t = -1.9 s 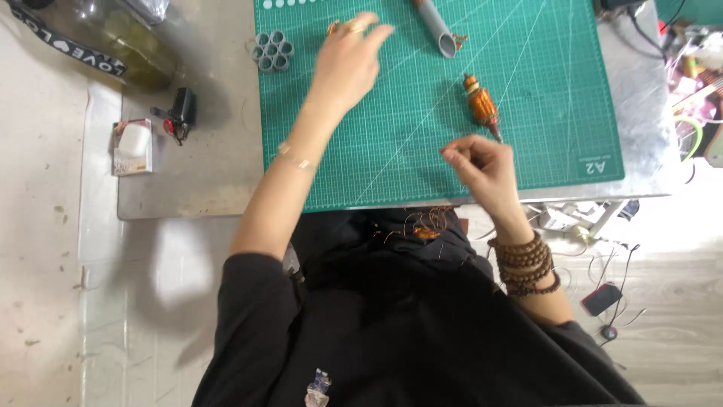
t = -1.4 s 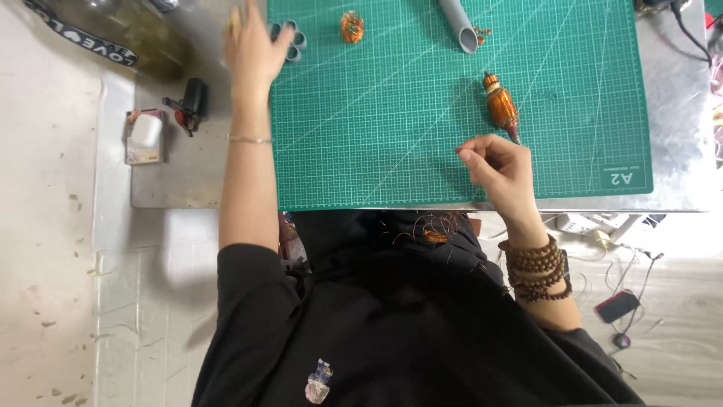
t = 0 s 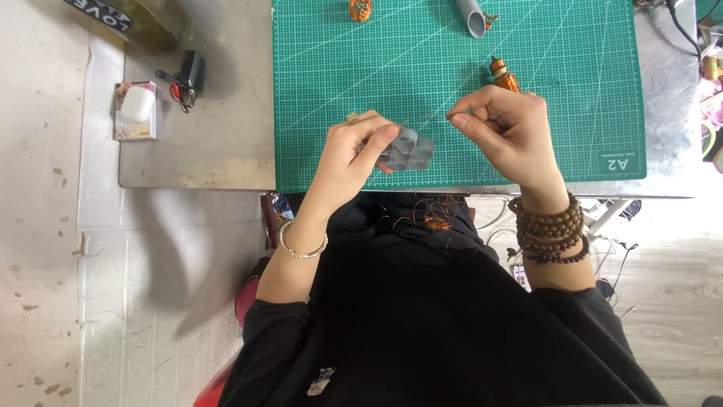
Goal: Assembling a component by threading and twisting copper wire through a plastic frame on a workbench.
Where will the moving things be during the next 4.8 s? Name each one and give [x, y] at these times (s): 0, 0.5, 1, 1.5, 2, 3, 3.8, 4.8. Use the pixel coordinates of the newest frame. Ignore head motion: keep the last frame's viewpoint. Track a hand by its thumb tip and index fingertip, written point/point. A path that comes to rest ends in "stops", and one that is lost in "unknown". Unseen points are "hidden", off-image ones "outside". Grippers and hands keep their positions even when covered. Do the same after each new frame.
gray plastic seven-ring frame: [404, 149] [408, 154] [408, 161] [388, 109] [382, 108] [406, 163] [408, 173] [394, 162]
thin copper wire with tangled coil: [436, 218] [438, 218] [439, 223] [424, 220] [417, 218] stops
left hand: [395, 130]/[408, 135] [410, 145]/[419, 142] [411, 170]/[422, 145] [388, 119]/[370, 67] [382, 115]/[365, 77] [410, 166]/[415, 130] [409, 177]/[417, 140] [396, 158]/[397, 125]
right hand: [451, 116]/[451, 116] [447, 123]/[447, 121] [443, 116]/[442, 115] [427, 152]/[435, 126] [403, 144]/[405, 141] [415, 149]/[416, 152] [420, 151]/[419, 137] [407, 148]/[400, 151]

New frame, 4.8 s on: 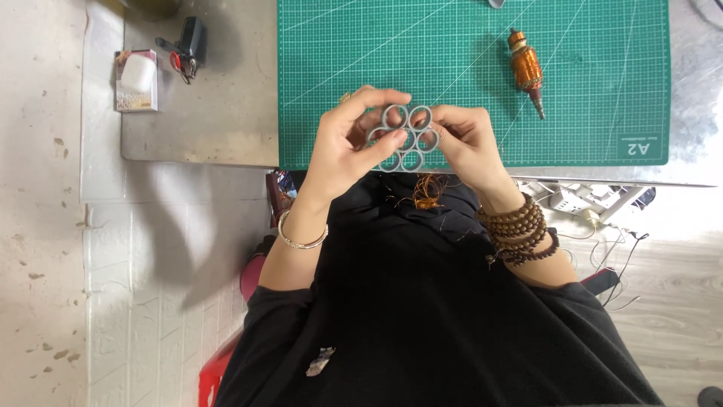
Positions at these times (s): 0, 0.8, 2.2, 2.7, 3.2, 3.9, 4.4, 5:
gray plastic seven-ring frame: [402, 138] [393, 145] [370, 123] [389, 126] [393, 119] [396, 116] [386, 111] [393, 113]
left hand: [405, 134]/[407, 98] [395, 122]/[410, 116] [405, 113]/[406, 110] [391, 129]/[404, 91] [395, 124]/[396, 84] [399, 126]/[409, 111] [395, 119]/[393, 111] [396, 121]/[382, 77]
right hand: [416, 125]/[408, 128] [471, 75]/[458, 78] [426, 126]/[428, 122] [432, 110]/[425, 107] [425, 117]/[423, 111] [430, 114]/[422, 114] [459, 120]/[440, 126] [456, 128]/[448, 123]

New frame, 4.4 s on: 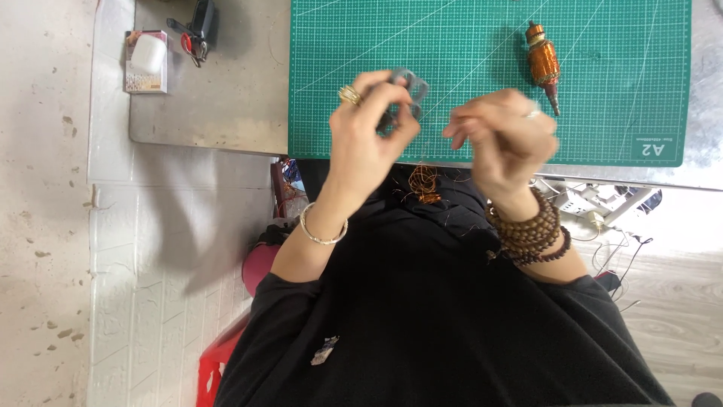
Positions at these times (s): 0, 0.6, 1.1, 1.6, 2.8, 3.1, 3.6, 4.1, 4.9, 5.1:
gray plastic seven-ring frame: [400, 99] [408, 101] [415, 105] [417, 111] [427, 114] [428, 113] [439, 128] [414, 77] [429, 113] [432, 125]
thin copper wire with tangled coil: [425, 184] [435, 187] [433, 187] [431, 187] [431, 187] [430, 187] [434, 186] [431, 188] [447, 192] [445, 190]
left hand: [408, 108]/[407, 100] [410, 110]/[399, 64] [418, 117]/[412, 80] [421, 122]/[419, 90] [424, 120]/[422, 93] [423, 118]/[421, 91] [427, 135]/[424, 111] [400, 89]/[388, 66] [423, 126]/[413, 94] [423, 135]/[413, 107]
right hand: [475, 111]/[455, 117] [473, 118]/[464, 113] [463, 112]/[457, 115] [447, 114]/[448, 111] [458, 104]/[456, 98] [497, 87]/[503, 85] [452, 91]/[443, 88] [418, 128]/[408, 119] [460, 71]/[456, 72] [450, 67]/[445, 72]

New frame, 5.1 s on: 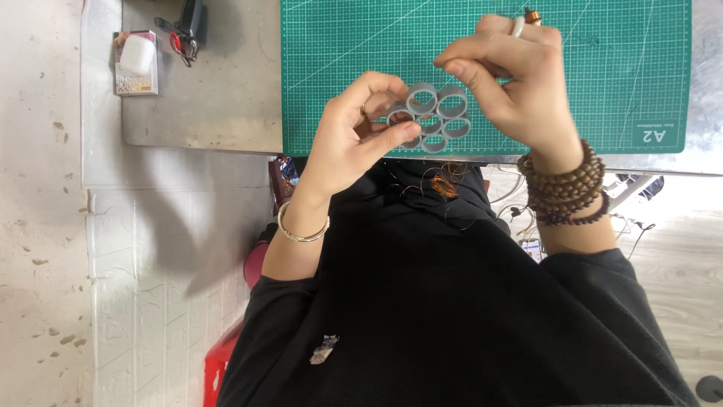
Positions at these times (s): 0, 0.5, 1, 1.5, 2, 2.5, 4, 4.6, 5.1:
gray plastic seven-ring frame: [427, 118] [400, 73] [401, 72] [419, 85] [422, 96] [333, 65] [380, 114] outside [377, 81]
thin copper wire with tangled coil: [443, 184] [434, 182] [432, 182] [433, 180] [431, 181] [422, 181] [459, 53] [402, 123] [456, 134]
left hand: [418, 128]/[407, 100] [384, 90]/[364, 62] [386, 91]/[360, 70] [403, 106]/[377, 80] [402, 121]/[369, 95] [324, 100]/[268, 71] [366, 106]/[370, 73] [341, 20]/outside [376, 83]/[379, 60]
right hand: [444, 57]/[439, 63] [404, 122]/[393, 122] [418, 115]/[427, 104] [416, 120]/[425, 130] [418, 109]/[426, 121] [434, 125]/[434, 129] outside/[469, 4] [402, 123]/[404, 124] [442, 60]/[447, 65]

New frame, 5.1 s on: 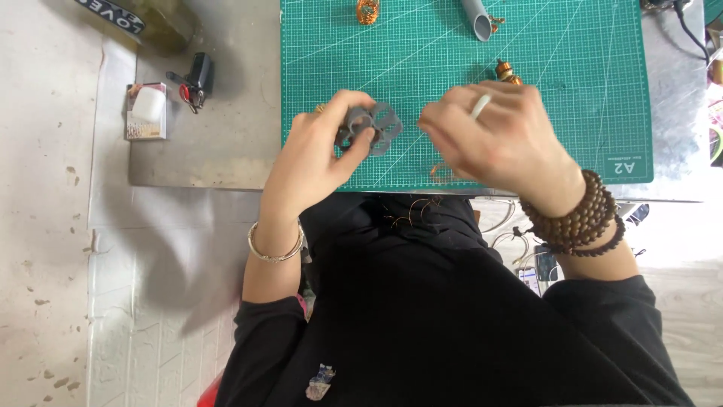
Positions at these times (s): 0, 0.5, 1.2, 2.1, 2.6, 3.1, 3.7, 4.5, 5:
gray plastic seven-ring frame: [371, 128] [381, 148] [381, 104] [358, 102] [384, 179] [386, 191] [358, 100] [385, 139] [378, 111]
thin copper wire with tangled coil: [443, 173] [437, 173] [418, 205] [421, 204] [445, 166] [470, 128] [422, 202] [414, 181] [417, 170]
left hand: [370, 129]/[372, 111] [376, 144]/[379, 122] [373, 113]/[354, 101] [345, 106]/[335, 91] [380, 167]/[381, 156] [375, 182]/[377, 166] [352, 114]/[336, 101] [364, 135]/[364, 116] [375, 124]/[372, 108]
right hand: [427, 111]/[431, 115] [449, 92]/[454, 96] [397, 167]/[403, 168] [390, 198]/[395, 196] unknown

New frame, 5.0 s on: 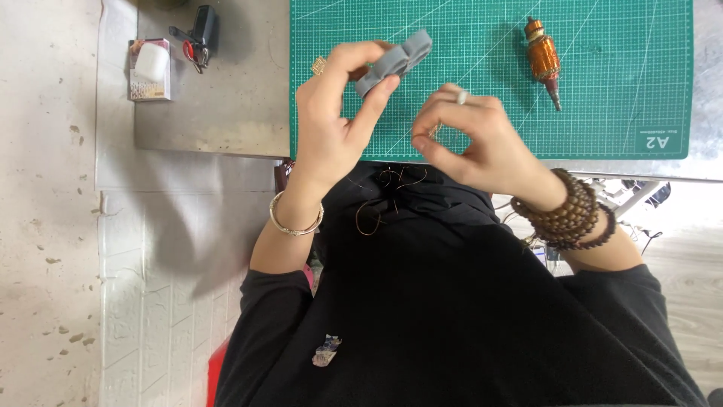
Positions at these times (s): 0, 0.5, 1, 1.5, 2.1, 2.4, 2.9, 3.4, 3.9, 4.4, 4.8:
gray plastic seven-ring frame: [394, 62] [403, 114] [395, 131] [389, 83] [397, 80] [403, 81] [399, 98] [394, 116] [374, 121] [386, 116] [382, 131]
thin copper wire with tangled coil: [433, 133] [454, 138] [478, 110] [413, 175] [446, 178] [465, 130] [473, 137] [458, 139] [475, 128] [418, 137] [420, 153]
left hand: [390, 78]/[388, 59] [408, 113]/[420, 84] [409, 139]/[413, 105] [388, 94]/[373, 65] [402, 91]/[403, 71] [401, 86]/[421, 59] [425, 122]/[411, 127] [419, 135]/[408, 145] [397, 131]/[382, 145] [414, 136]/[392, 146] [405, 149]/[389, 159]
right hand: [413, 139]/[417, 143] [470, 97]/[476, 106] [479, 59]/[478, 77] [400, 143]/[404, 151] [441, 130]/[448, 132] [462, 120]/[474, 121] [463, 108]/[458, 129] [473, 114]/[464, 113] [490, 88]/[488, 95] [422, 134]/[429, 137] [445, 122]/[453, 123]

